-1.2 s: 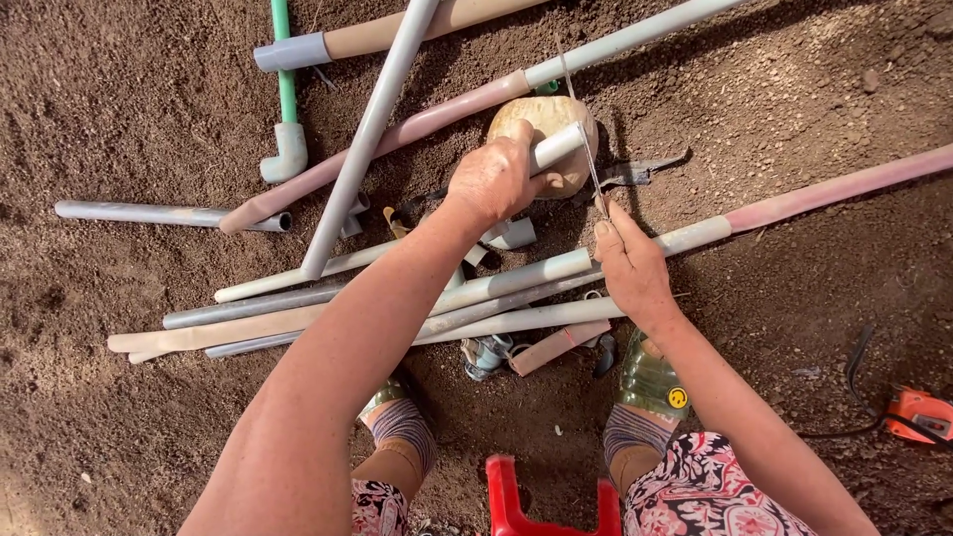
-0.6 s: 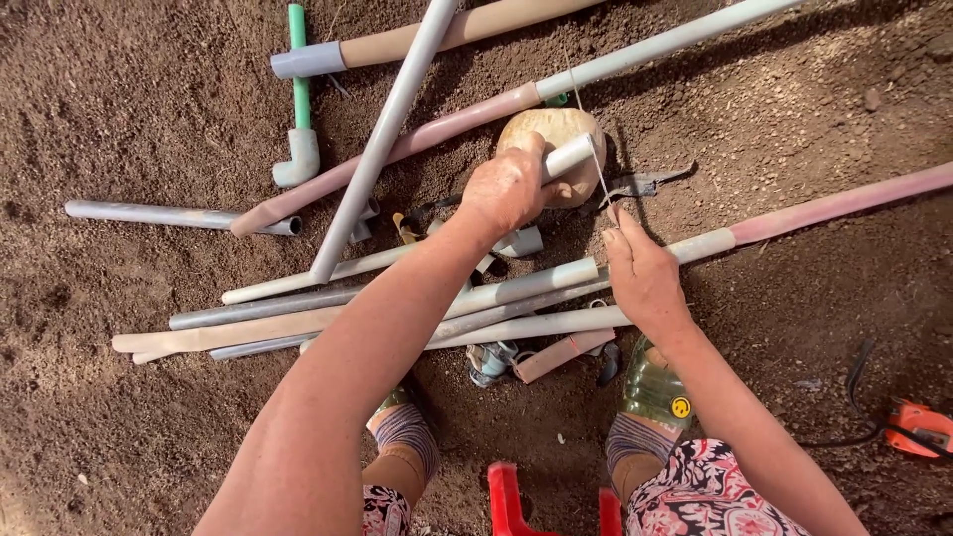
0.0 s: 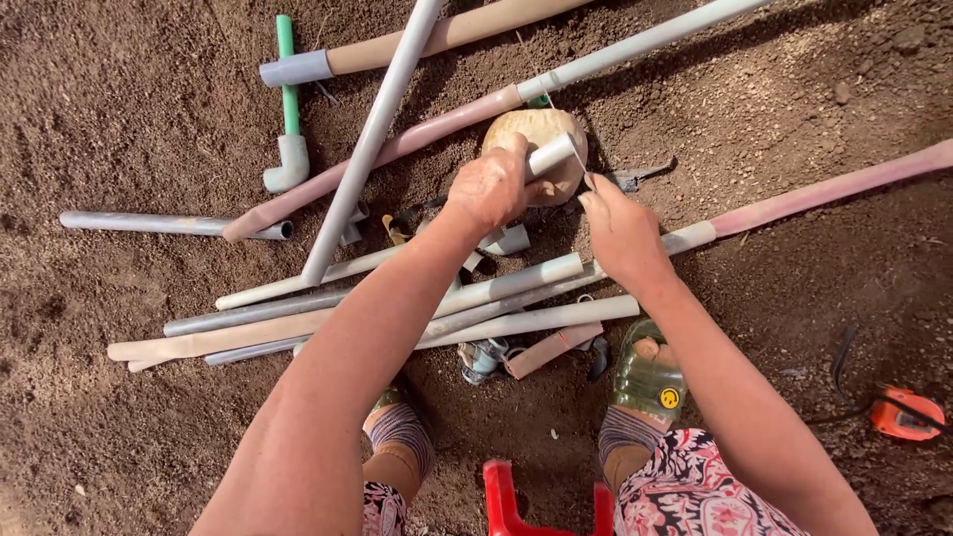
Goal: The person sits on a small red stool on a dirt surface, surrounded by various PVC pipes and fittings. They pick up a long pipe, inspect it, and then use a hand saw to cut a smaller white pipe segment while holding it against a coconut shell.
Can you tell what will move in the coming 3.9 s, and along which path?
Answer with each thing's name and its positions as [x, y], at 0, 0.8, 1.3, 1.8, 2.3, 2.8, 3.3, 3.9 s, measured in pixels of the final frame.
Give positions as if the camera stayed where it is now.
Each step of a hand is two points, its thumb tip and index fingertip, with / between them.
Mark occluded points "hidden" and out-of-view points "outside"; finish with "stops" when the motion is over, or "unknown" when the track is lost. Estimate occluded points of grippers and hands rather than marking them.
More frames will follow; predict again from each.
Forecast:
thin hacksaw blade: [557, 116] [560, 120] [568, 145] [565, 135] [566, 131] [564, 126] [553, 111] [552, 103]
left hand: [546, 187]/[527, 153] [543, 187]/[524, 153] [568, 184]/[525, 153] [553, 169]/[527, 153] stops
right hand: [586, 190]/[586, 174] [594, 204]/[594, 190] [598, 222]/[606, 198] [600, 206]/[590, 178] [593, 207]/[586, 178] [589, 206]/[585, 175] [585, 190]/[582, 161] [584, 180]/[578, 156]

